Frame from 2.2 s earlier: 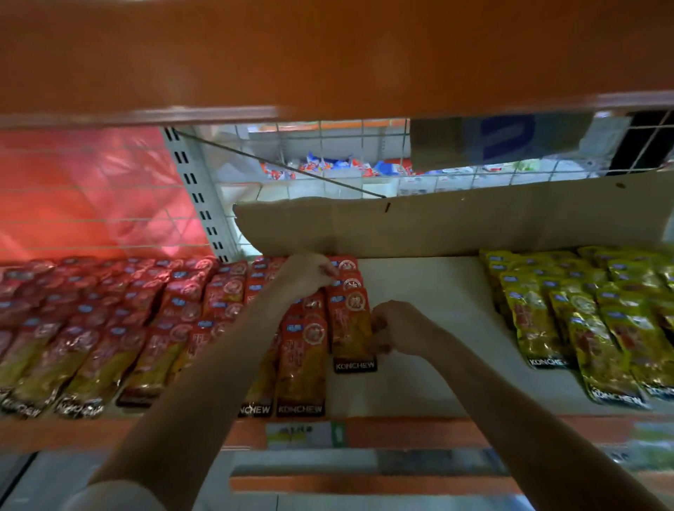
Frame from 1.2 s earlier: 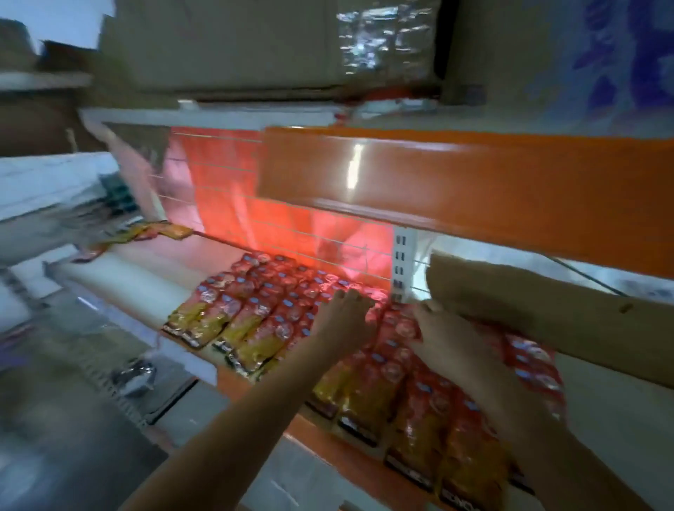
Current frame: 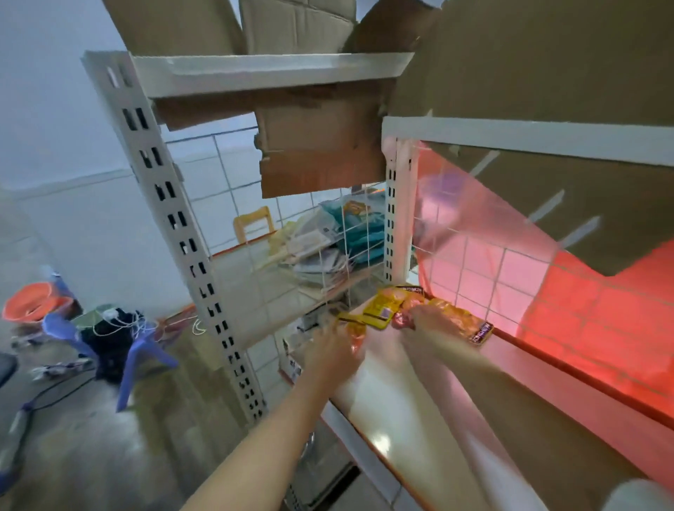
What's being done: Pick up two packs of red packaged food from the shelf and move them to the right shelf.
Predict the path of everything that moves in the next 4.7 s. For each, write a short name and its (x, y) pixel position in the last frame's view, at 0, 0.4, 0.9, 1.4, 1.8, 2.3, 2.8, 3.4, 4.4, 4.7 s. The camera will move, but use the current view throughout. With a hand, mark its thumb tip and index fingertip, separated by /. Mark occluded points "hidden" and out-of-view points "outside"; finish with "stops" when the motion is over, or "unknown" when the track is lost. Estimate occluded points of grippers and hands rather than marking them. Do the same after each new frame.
red snack pack: (353, 332) (355, 335) (367, 343) (476, 417) outside hidden hidden hidden hidden hidden
red snack pack: (409, 311) (410, 324) (445, 360) outside outside hidden hidden hidden hidden hidden
left hand: (361, 342)/(345, 333) (348, 348)/(349, 344) (354, 347)/(353, 336) (479, 396)/(483, 389) outside unknown
right hand: (401, 327)/(408, 315) (403, 337)/(414, 340) (430, 381)/(446, 369) outside outside unknown

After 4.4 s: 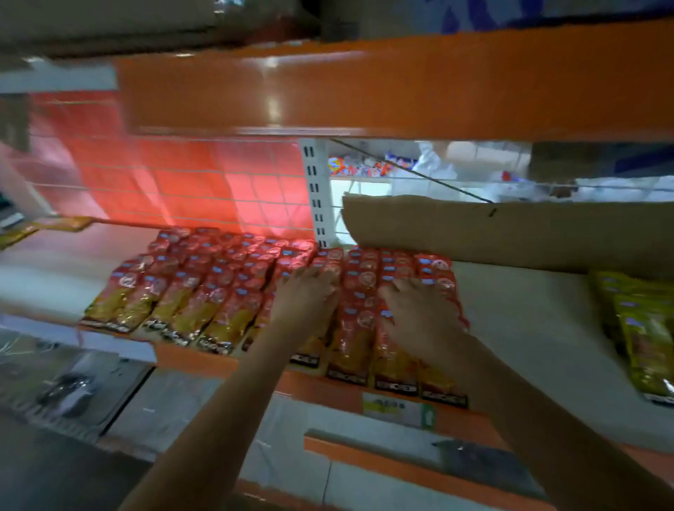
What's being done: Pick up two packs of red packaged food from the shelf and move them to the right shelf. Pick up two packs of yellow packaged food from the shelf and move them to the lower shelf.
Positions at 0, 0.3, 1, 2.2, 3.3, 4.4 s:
yellow snack pack: (13, 236) (13, 236) (13, 236) (40, 224) (422, 403) (638, 361)
yellow snack pack: (63, 223) (63, 223) (63, 223) (61, 239) outside outside
left hand: (341, 287)/(333, 282) (161, 312)/(156, 293) outside (40, 220)/(39, 216) (459, 367)/(447, 373) (651, 326)/(641, 327)
right hand: (374, 306)/(377, 280) (195, 315)/(200, 291) (41, 251)/(56, 239) (62, 254)/(74, 249) outside outside

